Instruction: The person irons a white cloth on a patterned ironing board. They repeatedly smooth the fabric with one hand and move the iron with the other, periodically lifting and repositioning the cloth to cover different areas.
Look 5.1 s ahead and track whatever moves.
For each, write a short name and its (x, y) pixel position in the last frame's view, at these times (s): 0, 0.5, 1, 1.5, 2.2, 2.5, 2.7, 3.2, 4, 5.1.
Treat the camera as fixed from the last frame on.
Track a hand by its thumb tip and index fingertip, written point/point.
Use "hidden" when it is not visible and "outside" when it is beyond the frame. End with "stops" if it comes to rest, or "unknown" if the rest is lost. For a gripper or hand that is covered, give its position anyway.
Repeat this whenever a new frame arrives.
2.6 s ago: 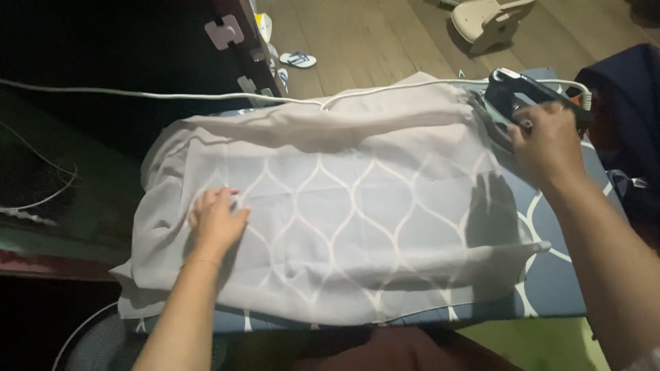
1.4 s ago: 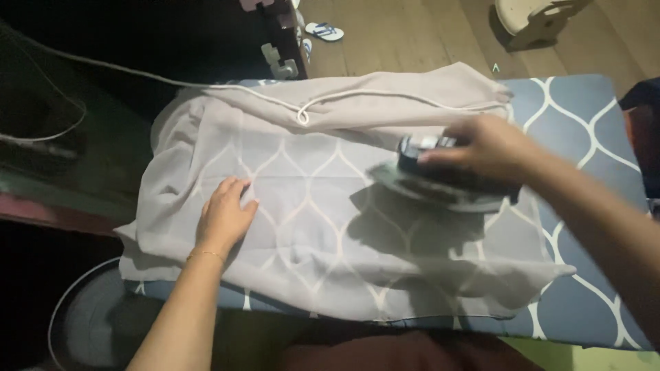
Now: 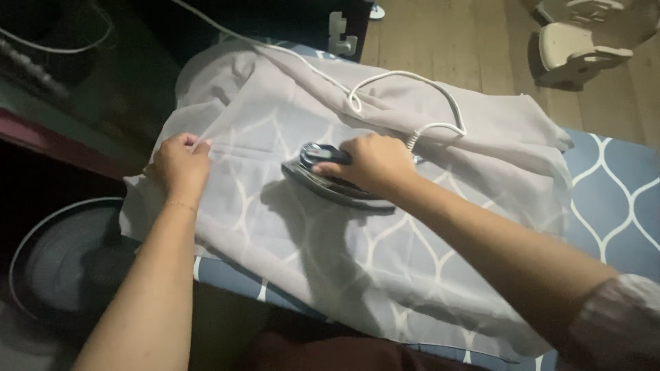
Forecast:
dark clothes iron with white cord: (343, 179) (320, 167) (491, 212) (432, 198) (312, 149) (310, 148) (317, 141) (477, 190) (543, 210) (507, 211)
sheer white cloth: (345, 206) (348, 210) (343, 199) (344, 198) (357, 201) (360, 201) (365, 202) (370, 194) (359, 195) (359, 195)
left hand: (206, 144)/(200, 144) (205, 145)/(201, 143) (202, 145)/(198, 146) (198, 140)/(194, 143) (209, 147)/(204, 143) (210, 149)/(206, 145) (213, 148)/(209, 145) (220, 146)/(212, 130) (296, 162)/(283, 133) (296, 163)/(283, 131)
right hand: (318, 168)/(349, 165) (292, 143)/(326, 147) (478, 197)/(502, 204) (421, 195)/(453, 190) (287, 149)/(316, 132) (298, 155)/(318, 135) (303, 140)/(328, 126) (458, 183)/(480, 168) (533, 208)/(574, 209) (507, 216)/(524, 202)

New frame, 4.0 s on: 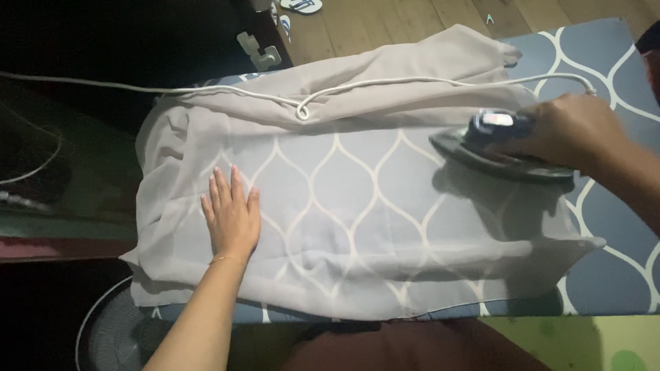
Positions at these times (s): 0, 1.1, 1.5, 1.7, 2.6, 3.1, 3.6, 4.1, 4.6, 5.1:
dark clothes iron with white cord: (505, 149) (468, 165) (385, 144) (360, 146) (498, 156) (380, 182) (276, 188) (270, 186) (268, 179) (341, 185)
left hand: (254, 191)/(233, 169) (253, 192)/(231, 167) (253, 189)/(232, 169) (254, 189)/(233, 169) (252, 195)/(232, 169) (229, 200)/(208, 181) (211, 213)/(197, 192) stops
right hand: (493, 152)/(536, 137) (469, 169)/(482, 149) (374, 149)/(395, 130) (350, 150)/(365, 128) (484, 163)/(507, 141) (368, 190)/(381, 167) (264, 197)/(279, 171) (259, 194)/(272, 169) (256, 186)/(271, 161) (330, 193)/(354, 170)

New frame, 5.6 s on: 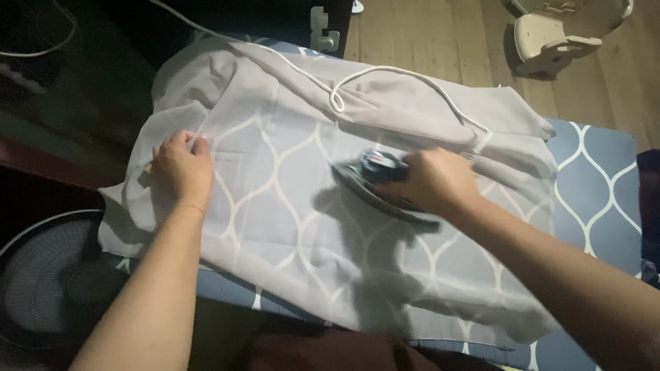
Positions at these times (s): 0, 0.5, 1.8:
dark clothes iron with white cord: (390, 189) (296, 142) (322, 175)
sheer white cloth: (325, 196) (335, 197) (341, 209)
right hand: (378, 190)/(407, 179) (285, 144)/(306, 123) (305, 177)/(339, 165)

